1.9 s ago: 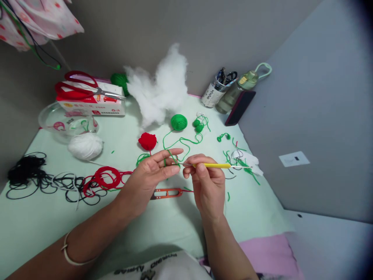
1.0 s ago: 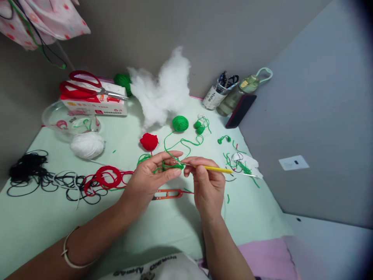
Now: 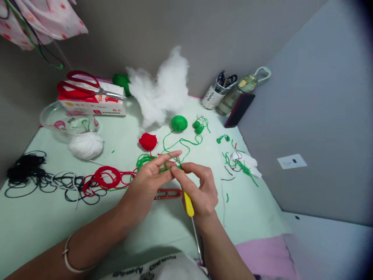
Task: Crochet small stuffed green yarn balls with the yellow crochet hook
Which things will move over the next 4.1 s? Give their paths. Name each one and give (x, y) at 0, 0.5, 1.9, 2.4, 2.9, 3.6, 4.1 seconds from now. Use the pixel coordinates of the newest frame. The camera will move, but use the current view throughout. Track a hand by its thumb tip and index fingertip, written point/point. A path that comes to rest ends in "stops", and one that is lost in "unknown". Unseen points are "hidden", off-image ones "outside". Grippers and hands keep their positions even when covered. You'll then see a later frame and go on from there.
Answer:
yellow crochet hook: (188, 204) (210, 174) hidden (232, 168) (227, 174) (219, 166) (223, 178)
small green crochet piece: (179, 167) (180, 165) (310, 191) (203, 181) (191, 175) (182, 170) (181, 169)
loose green yarn tangle: (144, 160) (144, 160) hidden (83, 125) stops
loose red yarn tangle: (106, 178) (106, 178) hidden (65, 162) stops
right hand: (182, 177)/(173, 171) (189, 170)/(181, 165) (292, 175)/(304, 176) (220, 168)/(211, 171) (210, 170)/(203, 169) (205, 164)/(196, 166) (204, 174)/(194, 171)

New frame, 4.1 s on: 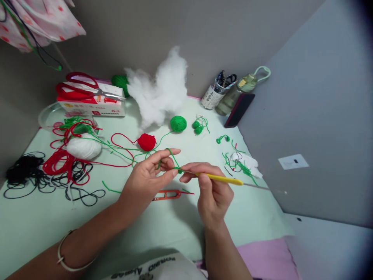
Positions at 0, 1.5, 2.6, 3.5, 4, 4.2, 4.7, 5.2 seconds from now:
yellow crochet hook: (220, 178) (211, 177) (217, 167) (212, 188) (213, 169) (213, 168) (212, 172) (219, 169)
right hand: (201, 174)/(191, 171) (193, 170)/(184, 168) (203, 165)/(193, 165) (193, 176)/(185, 169) (197, 166)/(188, 163) (198, 165)/(187, 165) (193, 166)/(185, 165) (203, 167)/(193, 167)

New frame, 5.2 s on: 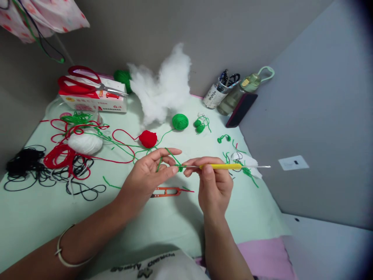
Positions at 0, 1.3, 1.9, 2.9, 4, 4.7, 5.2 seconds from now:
yellow crochet hook: (221, 166) (208, 187) (217, 164) (219, 169) (221, 167) (219, 168) (224, 171)
small green crochet piece: (180, 168) (181, 167) (181, 168) (180, 167) (180, 168) (179, 168) (176, 162)
right hand: (206, 165)/(195, 164) (186, 173)/(179, 165) (203, 162)/(194, 162) (202, 165)/(193, 164) (205, 164)/(194, 164) stops

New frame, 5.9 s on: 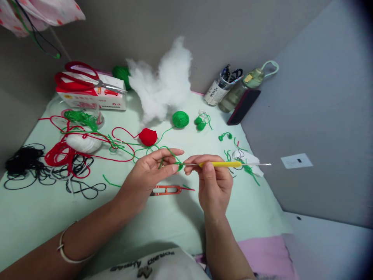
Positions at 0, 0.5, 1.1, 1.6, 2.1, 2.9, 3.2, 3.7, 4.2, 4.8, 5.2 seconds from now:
yellow crochet hook: (221, 164) (197, 196) (209, 180) (230, 164) (222, 162) (215, 187) (217, 185) (199, 190) (219, 162) (215, 186) (221, 170)
small green crochet piece: (180, 166) (179, 165) (178, 164) (197, 181) (182, 169) (178, 164) (177, 164) (176, 168) (181, 167) stops
left hand: (180, 163)/(182, 153) (180, 162)/(184, 152) (179, 160)/(183, 154) (196, 177)/(200, 161) (180, 165)/(184, 154) (180, 163)/(179, 150) (180, 160)/(185, 153) (181, 160)/(186, 154) (182, 165)/(185, 153) (179, 165)/(179, 149) (182, 161)/(185, 151)
right hand: (206, 163)/(195, 162) (186, 174)/(176, 170) (191, 169)/(184, 163) (217, 163)/(206, 168) (210, 160)/(200, 164) (191, 176)/(181, 170) (194, 172)/(186, 166) (187, 171)/(181, 164) (204, 161)/(195, 160) (191, 177)/(181, 169) (203, 165)/(193, 164)

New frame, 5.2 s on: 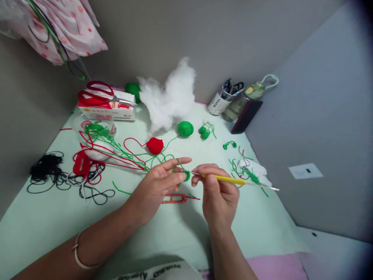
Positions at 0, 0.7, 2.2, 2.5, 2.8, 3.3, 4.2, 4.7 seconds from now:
yellow crochet hook: (226, 179) (223, 176) (229, 187) (221, 177) (226, 171) (228, 195) (222, 180) (223, 181)
right hand: (208, 174)/(199, 173) (205, 171)/(196, 170) (205, 178)/(199, 173) (204, 172)/(196, 170) (214, 170)/(203, 171) (204, 186)/(196, 180) (206, 173)/(197, 170) (204, 175)/(196, 173)

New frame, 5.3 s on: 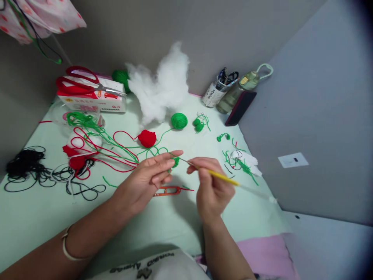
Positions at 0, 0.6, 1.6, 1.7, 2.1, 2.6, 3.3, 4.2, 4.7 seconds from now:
yellow crochet hook: (220, 176) (213, 164) (219, 184) (212, 191) (204, 199) (216, 165) (216, 164) (208, 162) (212, 159)
small green crochet piece: (175, 162) (181, 168) (177, 168) (177, 167) (176, 165) (177, 169) (174, 165) (178, 166) (178, 165)
left hand: (179, 161)/(184, 156) (180, 164)/(183, 152) (175, 167)/(178, 157) (174, 167)/(177, 157) (177, 162)/(180, 150) (177, 168)/(180, 152) (178, 160)/(181, 150) stops
right hand: (198, 168)/(189, 164) (198, 162)/(191, 161) (195, 176)/(185, 173) (192, 177)/(182, 174) (185, 177)/(177, 170) (201, 163)/(192, 163) (202, 161)/(192, 159) (194, 159)/(188, 158) (200, 157)/(192, 159)

